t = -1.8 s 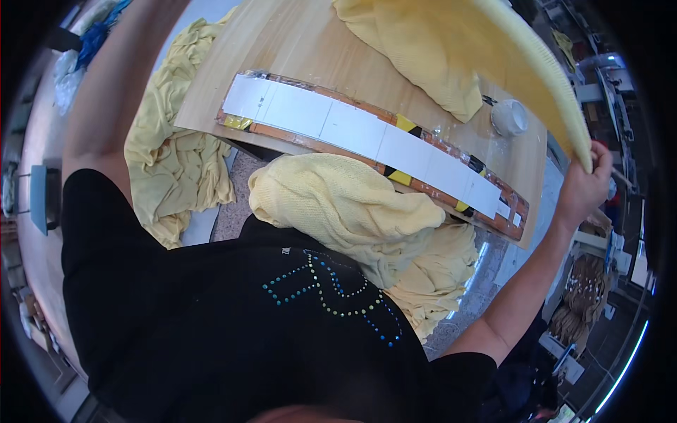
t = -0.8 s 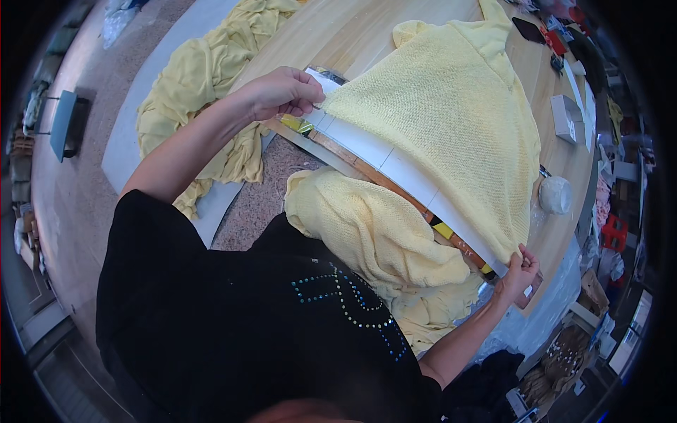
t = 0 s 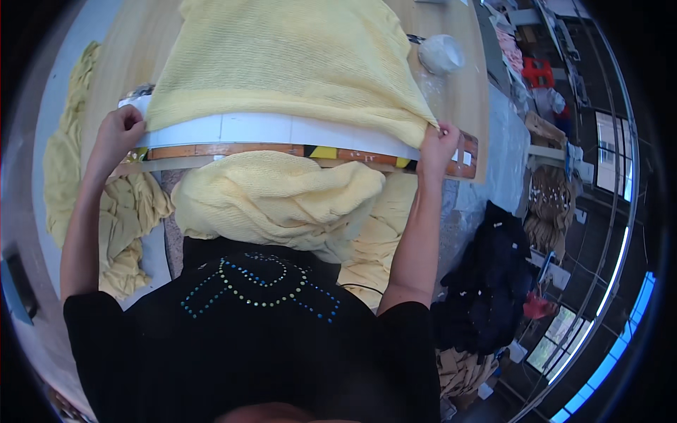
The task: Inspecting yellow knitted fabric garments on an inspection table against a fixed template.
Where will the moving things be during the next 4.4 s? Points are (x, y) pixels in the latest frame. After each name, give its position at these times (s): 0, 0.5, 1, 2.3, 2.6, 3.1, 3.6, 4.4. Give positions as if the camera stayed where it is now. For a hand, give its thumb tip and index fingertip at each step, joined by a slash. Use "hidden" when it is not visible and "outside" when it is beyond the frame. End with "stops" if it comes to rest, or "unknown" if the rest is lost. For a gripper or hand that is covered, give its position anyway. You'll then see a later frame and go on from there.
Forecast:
yellow knitted garment: (296, 58) (308, 67) (308, 71) (300, 72) stops
thin wooden marking stick: hidden hidden hidden (471, 63) (471, 135) (440, 153) (384, 132) (243, 98)
left hand: (141, 122)/(137, 126) (336, 129)/(338, 122) (396, 174)/(408, 156) (405, 178)/(417, 160) (405, 176)/(415, 157) (403, 178)/(416, 159) (406, 176)/(409, 163) (414, 180)/(423, 166)
right hand: (433, 127)/(439, 124) (430, 130)/(435, 124) (428, 130)/(432, 123) (494, 65)/(483, 65) (495, 142)/(489, 138) (444, 153)/(445, 150) (382, 131)/(384, 127) (252, 90)/(251, 86)

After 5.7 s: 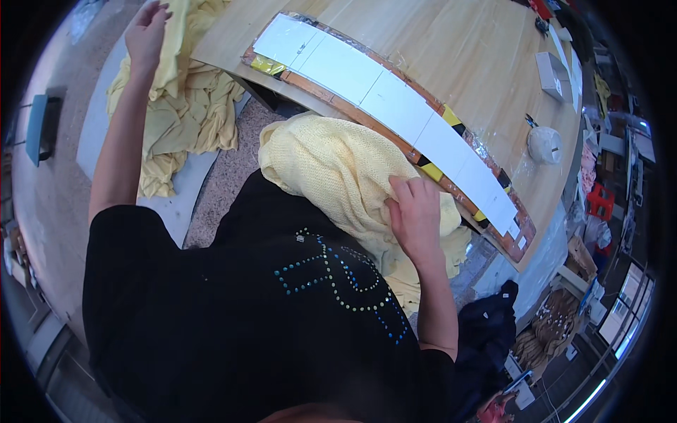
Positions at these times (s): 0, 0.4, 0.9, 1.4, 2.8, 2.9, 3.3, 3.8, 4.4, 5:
yellow knitted garment: (176, 42) (148, 81) (148, 81) hidden hidden hidden hidden hidden hidden hidden
yellow knitted garment: (344, 169) (352, 209) (336, 205) (296, 160) (362, 158) (360, 146) (435, 147) (431, 222) (506, 224) (344, 246)
left hand: (163, 16)/(161, 11) (272, 205)/(299, 162) (269, 169)/(276, 159) (125, 133)/(137, 96) (449, 108)/(450, 110) (443, 68)/(451, 79) unknown
right hand: (400, 201)/(404, 178) (385, 312)/(377, 302) (376, 302)/(368, 290) (384, 230)/(384, 220) (458, 232)/(470, 216) (425, 230)/(438, 216) (566, 309)/(581, 294) (553, 310)/(592, 279) unknown

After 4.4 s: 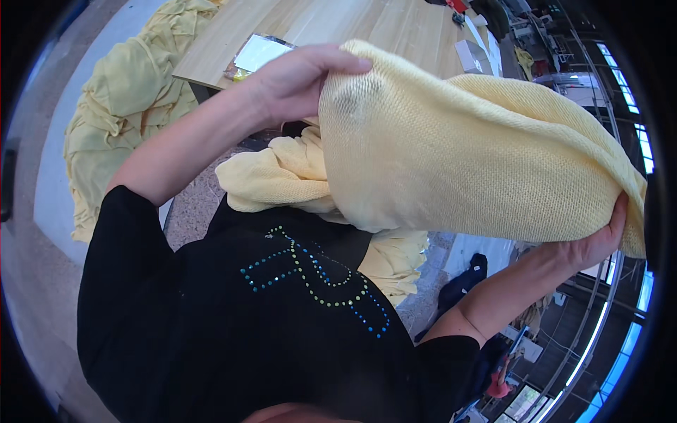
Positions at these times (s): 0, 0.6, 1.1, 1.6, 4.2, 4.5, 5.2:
yellow knitted garment: (465, 159) (341, 200) (340, 222) (356, 229) (340, 157) (327, 153) (354, 115)
left hand: (366, 66)/(383, 73) (324, 145)/(378, 185) (263, 190)/(294, 145) (366, 161)/(378, 182) (215, 9)/(227, 12) (172, 7)/(188, 5) unknown
right hand: (618, 203)/(615, 176) (402, 132)/(372, 104) (443, 200)/(441, 177) (409, 240)/(412, 216) (442, 204)/(445, 199) (417, 202)/(418, 195) (581, 235)/(584, 231)

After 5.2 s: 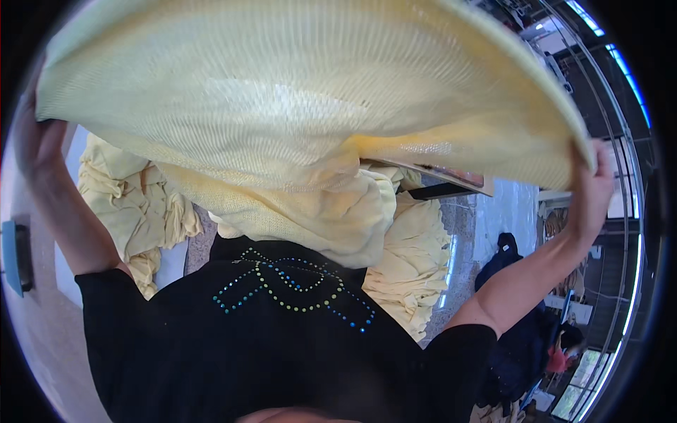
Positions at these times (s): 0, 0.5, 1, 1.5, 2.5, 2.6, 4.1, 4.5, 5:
yellow knitted garment: (307, 116) (324, 189) (319, 193) (317, 198) (301, 200) (299, 203) (287, 196) stops
thin wooden marking stick: hidden hidden hidden hidden hidden hidden (445, 84) (452, 85) (474, 105)
right hand: (583, 150)/(584, 146) (480, 153)/(471, 142) (445, 151)/(449, 152) (446, 156)/(449, 154) (440, 153)/(445, 151) (441, 155)/(446, 153) (441, 84)/(447, 81) (451, 82)/(450, 85) (491, 106)/(487, 107)

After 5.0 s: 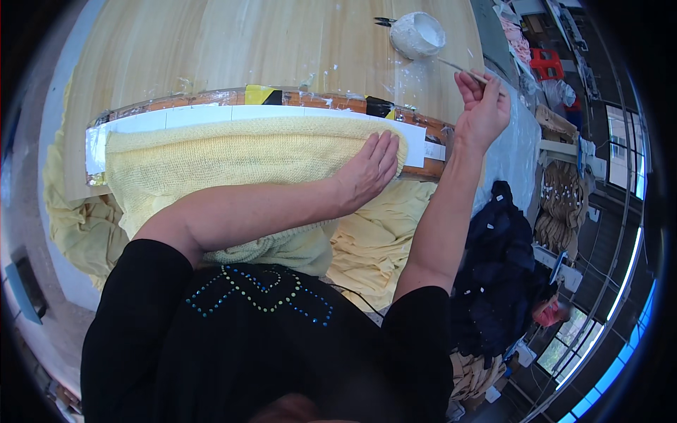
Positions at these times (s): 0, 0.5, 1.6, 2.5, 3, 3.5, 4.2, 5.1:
yellow knitted garment: (241, 167) (241, 167) (241, 167) (259, 155) (331, 70) (325, 73) (364, 46) (352, 43)
thin wooden marking stick: (465, 72) (411, 141) (199, 122) (184, 179) hidden hidden hidden hidden
left hand: (377, 179)/(393, 151) (380, 180)/(395, 155) (404, 173)/(404, 147) (133, 207)/(136, 199) (164, 268)/(174, 247) unknown
right hand: (494, 80)/(487, 77) (414, 139)/(418, 136) (202, 120)/(201, 109) (214, 226)/(195, 218) unknown

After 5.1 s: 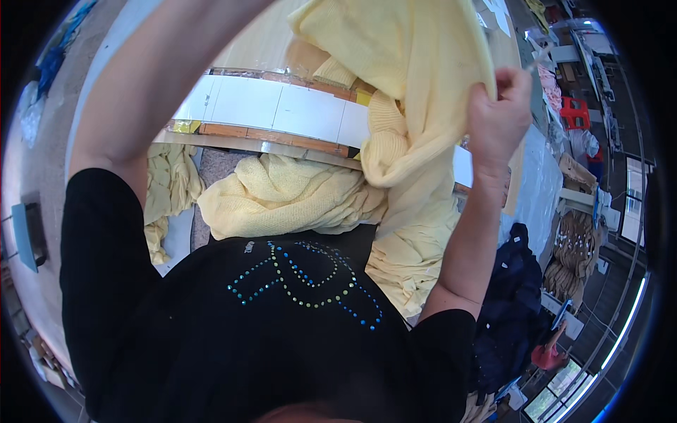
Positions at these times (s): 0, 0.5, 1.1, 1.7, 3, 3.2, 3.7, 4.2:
yellow knitted garment: (418, 74) (417, 17) (318, 44) (319, 44) (335, 52) (320, 64) (325, 48) (345, 69)
thin wooden marking stick: hidden (606, 142) hidden hidden hidden hidden (487, 164) hidden
right hand: (489, 83)/(498, 78) (561, 123)/(571, 127) (470, 164)/(474, 158) (473, 152)/(475, 141) (479, 171)/(483, 170) (467, 157)/(470, 155) (469, 161)/(471, 161) (462, 158)/(464, 157)

